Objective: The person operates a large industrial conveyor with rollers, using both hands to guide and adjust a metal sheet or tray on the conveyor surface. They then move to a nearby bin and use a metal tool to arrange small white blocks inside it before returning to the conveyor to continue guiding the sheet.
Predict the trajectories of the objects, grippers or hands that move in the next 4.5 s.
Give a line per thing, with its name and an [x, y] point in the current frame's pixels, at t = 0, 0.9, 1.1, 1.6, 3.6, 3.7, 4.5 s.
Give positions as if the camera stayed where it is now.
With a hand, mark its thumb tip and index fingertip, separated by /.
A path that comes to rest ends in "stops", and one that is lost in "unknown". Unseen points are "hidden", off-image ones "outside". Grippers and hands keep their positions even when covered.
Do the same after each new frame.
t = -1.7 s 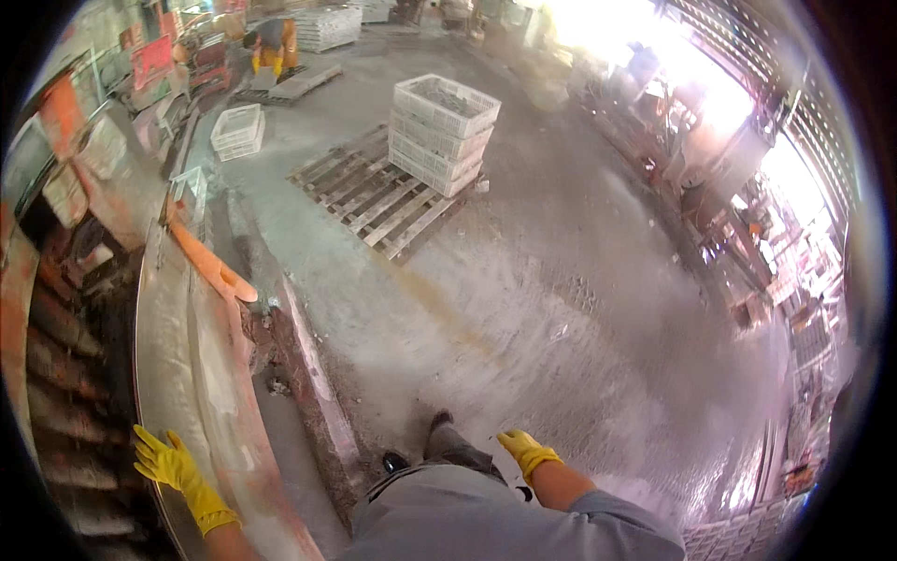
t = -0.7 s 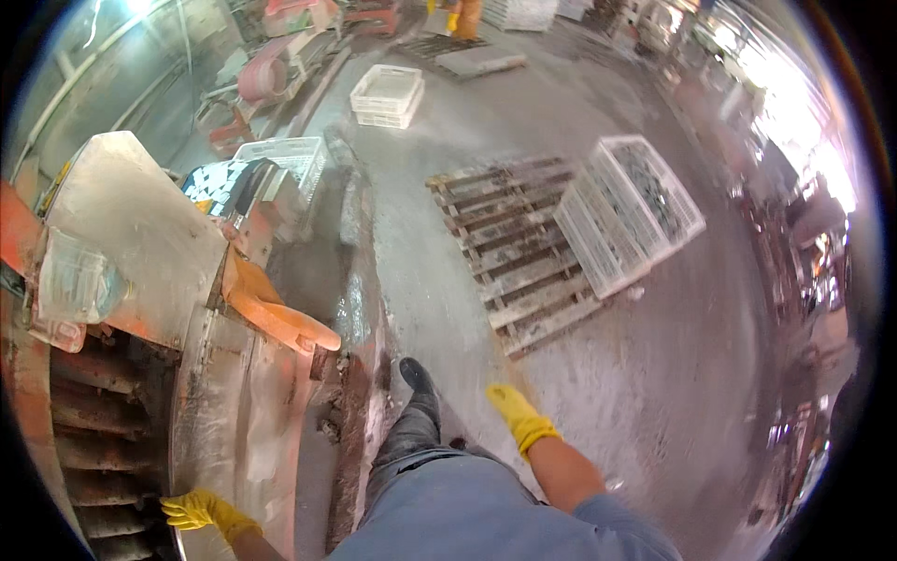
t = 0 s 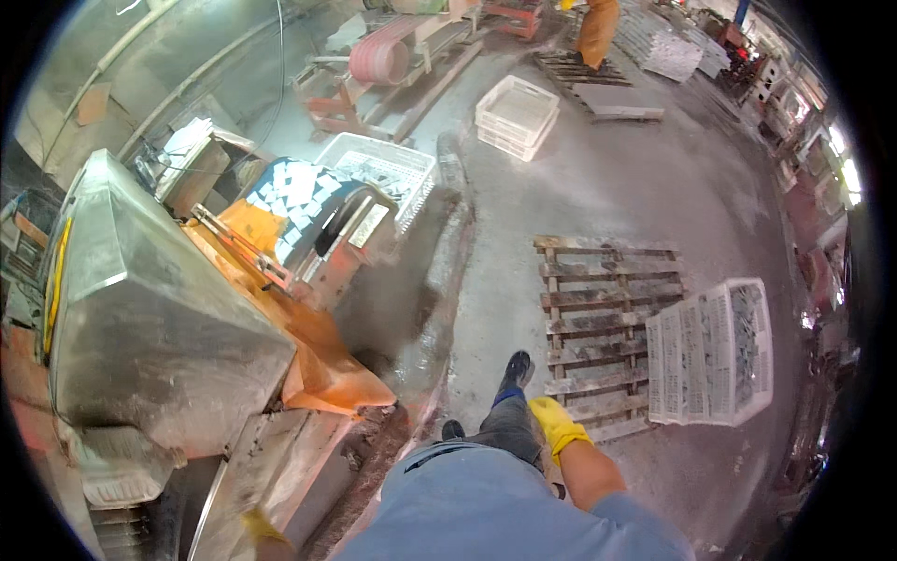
black handheld electric air blower: [146, 170] [146, 170] [146, 170] [146, 170] [271, 149] [292, 141] [344, 134]
left hand: [261, 516]/[255, 507] [251, 249]/[237, 256] [233, 258]/[224, 279] [242, 254]/[231, 275] [248, 258]/[236, 273] [248, 258]/[236, 274] [251, 266]/[245, 285]
right hand: [528, 404]/[532, 403] [566, 282]/[570, 290] [567, 266]/[571, 278] [385, 203]/[395, 208] [272, 116]/[282, 138] [286, 113]/[298, 132] [331, 122]/[347, 122]

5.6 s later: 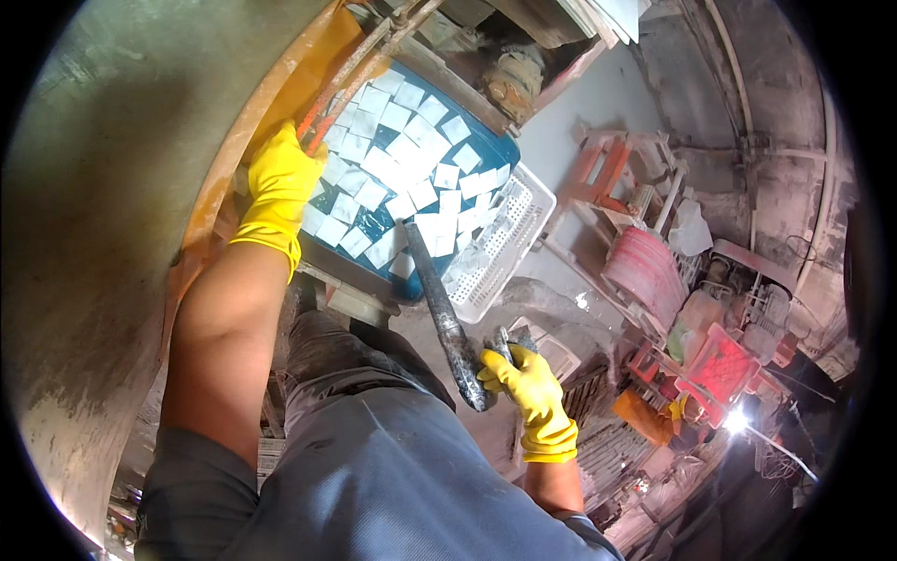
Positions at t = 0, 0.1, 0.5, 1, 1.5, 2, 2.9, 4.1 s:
black handheld electric air blower: [474, 362] [472, 365] [465, 369] [446, 377] [432, 384] [431, 373] [467, 358] [475, 326]
left hand: [320, 146]/[292, 128] [319, 145]/[290, 127] [318, 142]/[290, 126] [314, 139]/[287, 129] [302, 129]/[281, 113] [300, 128]/[276, 114] [304, 139]/[277, 123] [312, 139]/[279, 118]
right hand: [488, 355]/[488, 360] [489, 358]/[486, 364] [480, 363]/[478, 366] [462, 377]/[457, 381] [447, 378]/[439, 388] [445, 367]/[437, 381] [503, 365]/[485, 362] [498, 314]/[505, 326]

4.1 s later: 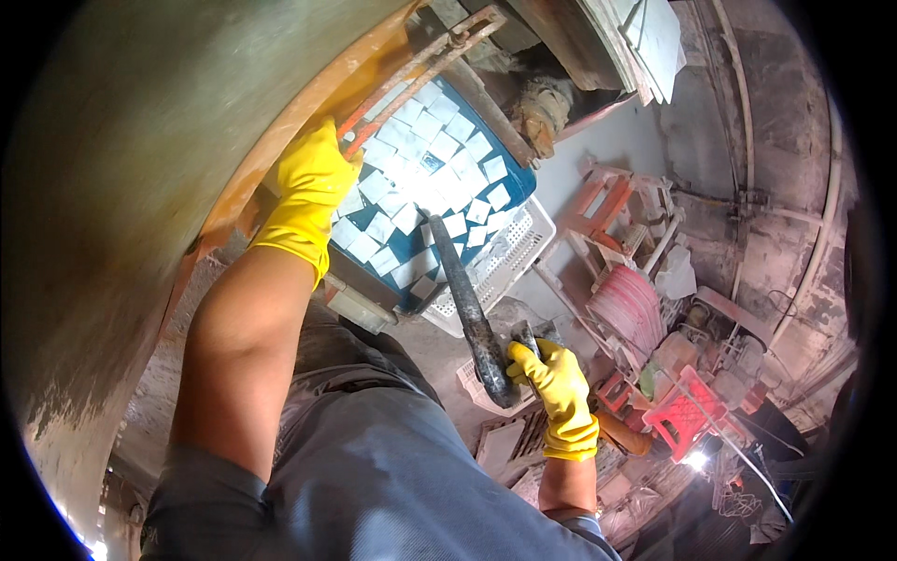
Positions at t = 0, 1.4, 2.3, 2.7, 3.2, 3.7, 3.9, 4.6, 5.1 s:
black handheld electric air blower: [493, 356] [489, 347] [484, 336] [494, 303] [644, 117] outside outside stops
left hand: [357, 151]/[324, 120] [350, 148]/[318, 118] [346, 145]/[319, 117] [340, 146]/[314, 117] [336, 150]/[305, 118] [337, 148]/[305, 118] [337, 151]/[304, 119] [327, 131]/[312, 107] [323, 139]/[306, 92]
right hand: [515, 348]/[515, 357] [510, 346]/[511, 357] [502, 340]/[502, 346] [510, 326]/[522, 302] [673, 165]/[678, 145] outside outside [425, 324]/[443, 311] [375, 419]/[373, 419]

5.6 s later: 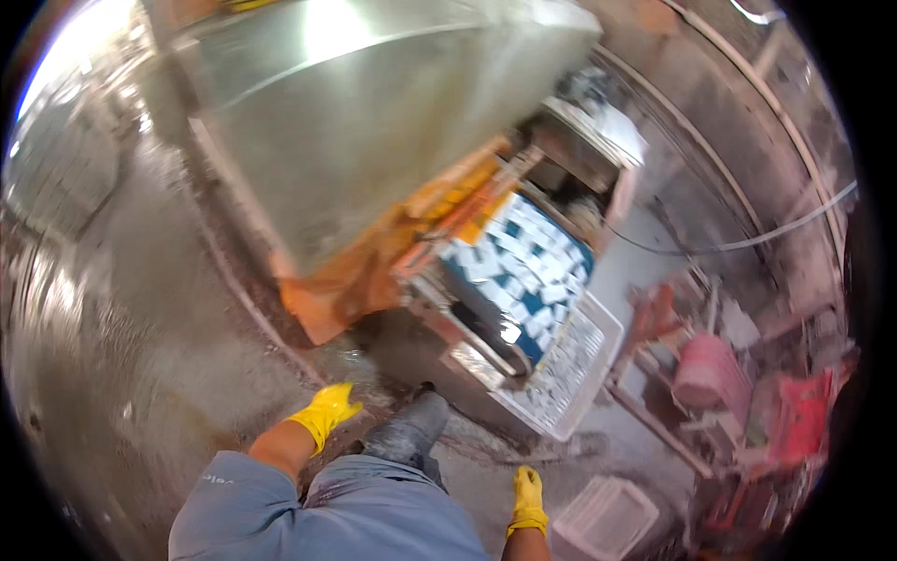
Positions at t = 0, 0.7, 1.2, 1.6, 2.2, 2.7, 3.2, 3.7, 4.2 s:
left hand: [357, 406]/[350, 388] [234, 435]/[226, 431] [168, 438]/[165, 439] [150, 376]/[149, 380] [129, 287]/[130, 292] [119, 241]/[122, 248] [112, 227]/[112, 232] [111, 211]/[111, 217] [110, 164]/[109, 167]
right hand: [518, 469]/[517, 470] [372, 407]/[386, 396] [226, 177]/[235, 146] [211, 143]/[228, 115] [201, 106]/[213, 103] [215, 97]/[217, 98] [179, 84]/[185, 75] [177, 71]/[183, 65] [190, 64]/[193, 72]

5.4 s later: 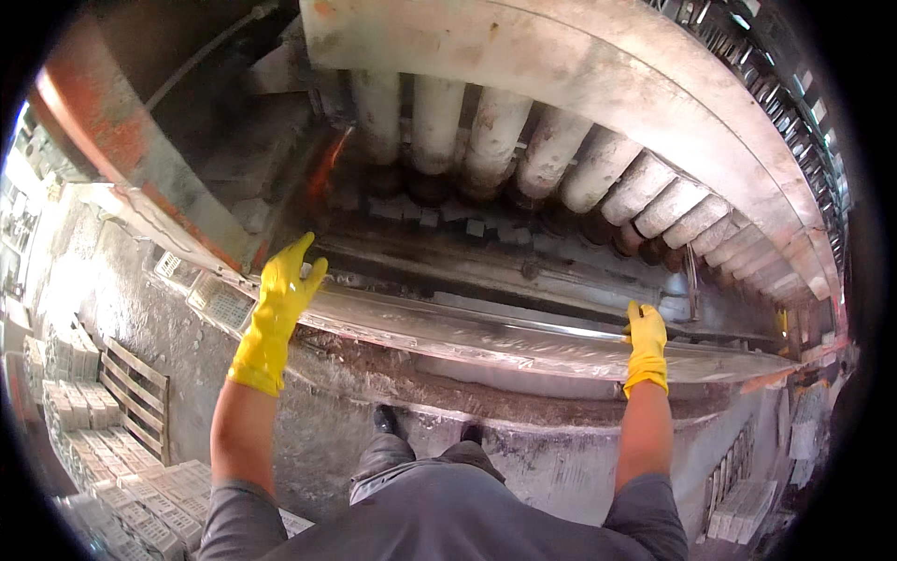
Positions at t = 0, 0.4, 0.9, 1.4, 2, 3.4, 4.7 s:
left hand: [318, 263]/[304, 236] [317, 248]/[298, 239] [306, 225]/[285, 221] [300, 236]/[283, 230] [297, 243]/[281, 238] [302, 261]/[283, 254] [301, 250]/[283, 245]
right hand: [631, 301]/[632, 312] [629, 293]/[633, 306] [628, 276]/[632, 288] [634, 290]/[640, 300] [635, 304]/[649, 309] [640, 327]/[649, 327] [641, 315]/[649, 317]

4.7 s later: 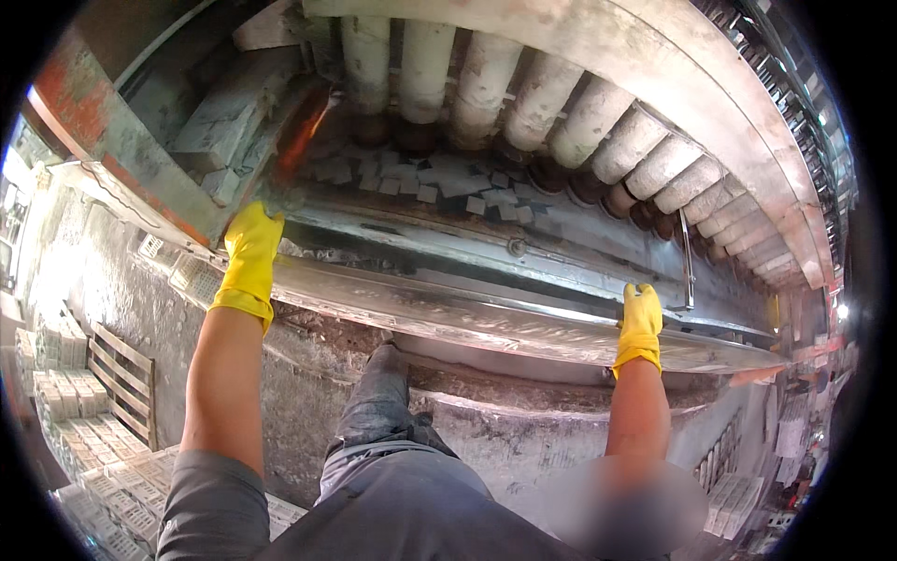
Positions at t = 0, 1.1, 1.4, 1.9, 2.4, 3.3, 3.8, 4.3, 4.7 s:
left hand: [279, 213]/[262, 209] [279, 198]/[267, 199] [285, 190]/[271, 195] [286, 195]/[271, 194] [284, 205]/[267, 203] [284, 211]/[265, 207] [288, 224]/[270, 219] [330, 235]/[326, 203] [367, 214]/[357, 184]
right hand: [632, 283]/[639, 286] [630, 267]/[638, 272] [631, 261]/[639, 267] [630, 262]/[637, 267] [631, 272]/[639, 276] [634, 280]/[642, 285] [646, 286]/[652, 290] [620, 307]/[628, 314] [624, 319]/[633, 326]

